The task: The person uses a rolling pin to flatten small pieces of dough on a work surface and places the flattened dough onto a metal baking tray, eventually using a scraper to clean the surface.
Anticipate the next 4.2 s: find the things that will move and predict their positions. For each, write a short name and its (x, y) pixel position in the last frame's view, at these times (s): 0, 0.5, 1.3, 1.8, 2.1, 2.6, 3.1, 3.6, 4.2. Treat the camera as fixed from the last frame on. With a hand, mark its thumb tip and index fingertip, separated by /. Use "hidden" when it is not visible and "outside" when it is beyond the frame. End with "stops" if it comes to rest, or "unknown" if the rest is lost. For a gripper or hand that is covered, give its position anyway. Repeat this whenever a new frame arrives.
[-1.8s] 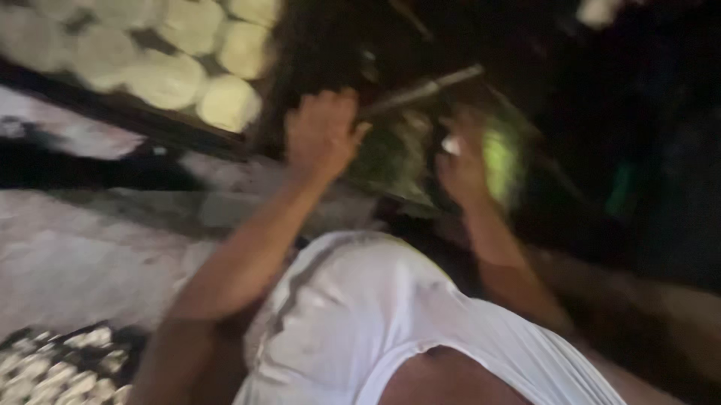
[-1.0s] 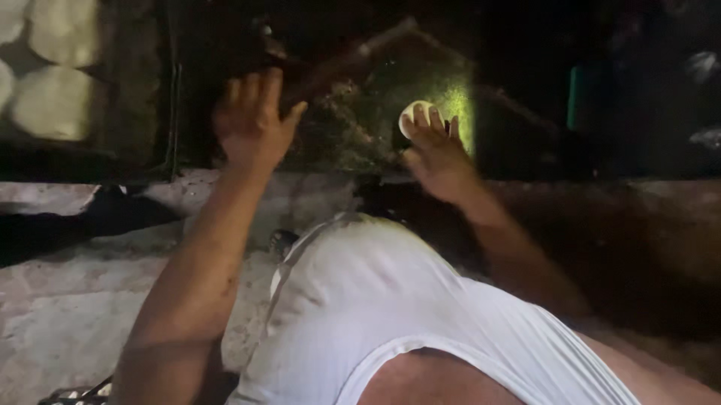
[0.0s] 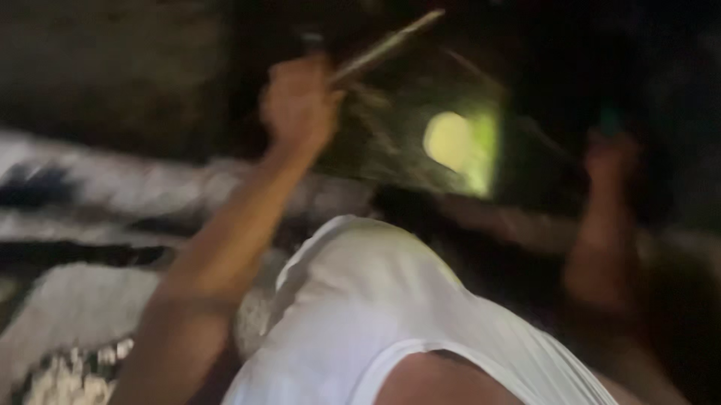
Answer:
dark rolling pin: (363, 61) (334, 32) stops
green-handled scraper: (609, 119) (588, 157) outside outside outside outside outside outside outside
spotted metal baking tray: (107, 70) (107, 70) (107, 70) outside outside outside outside outside outside
left hand: (343, 95)/(324, 67) (275, 105)/(239, 63) (57, 50)/outside outside outside outside (34, 29)/outside (45, 30)/outside (22, 5)/outside
right hand: (588, 135)/(607, 123) (596, 166)/(612, 166) (427, 16)/(435, 5) unknown

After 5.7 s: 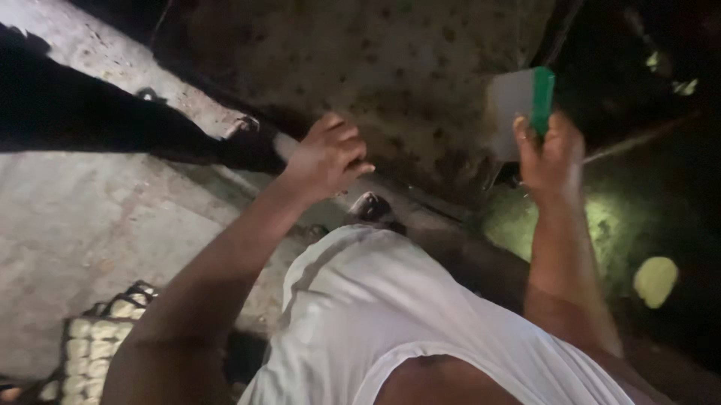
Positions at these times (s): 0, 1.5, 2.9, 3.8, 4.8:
green-handled scraper: (522, 110) (468, 162) (540, 187) (562, 196) hidden
spotted metal baking tray: (366, 79) (443, 27) (469, 8) (469, 8) (228, 28)
left hand: (369, 171)/(355, 155) (370, 79)/(362, 51) (342, 140)/(336, 106) (323, 182)/(319, 161) (263, 153)/(248, 147)
right hand: (518, 117)/(530, 127) (457, 176)/(455, 160) (541, 184)/(557, 177) (577, 202)/(594, 189) (527, 119)/(522, 105)

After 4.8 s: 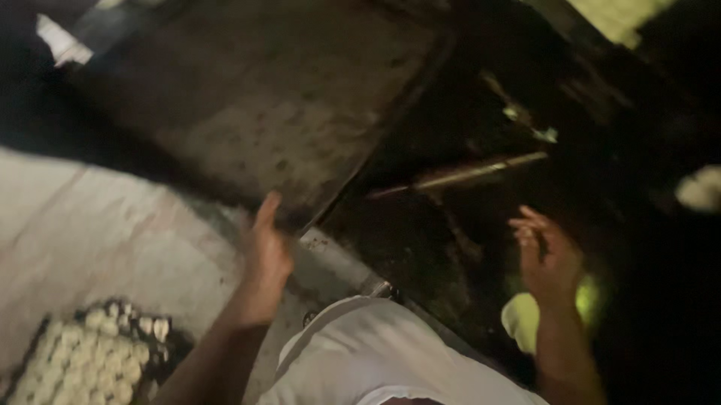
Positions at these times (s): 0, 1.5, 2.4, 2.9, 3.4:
dark rolling pin: (460, 175) hidden (346, 85) (388, 115) (401, 131)
spotted metal baking tray: (265, 101) outside (5, 279) outside (57, 152)
left hand: (273, 202)/(264, 191) outside (51, 331)/(40, 316) outside (28, 261)/(17, 229)
right hand: (523, 227)/(522, 213) (337, 135)/(347, 125) (353, 117)/(364, 93) (386, 145)/(408, 120) (395, 159)/(412, 141)

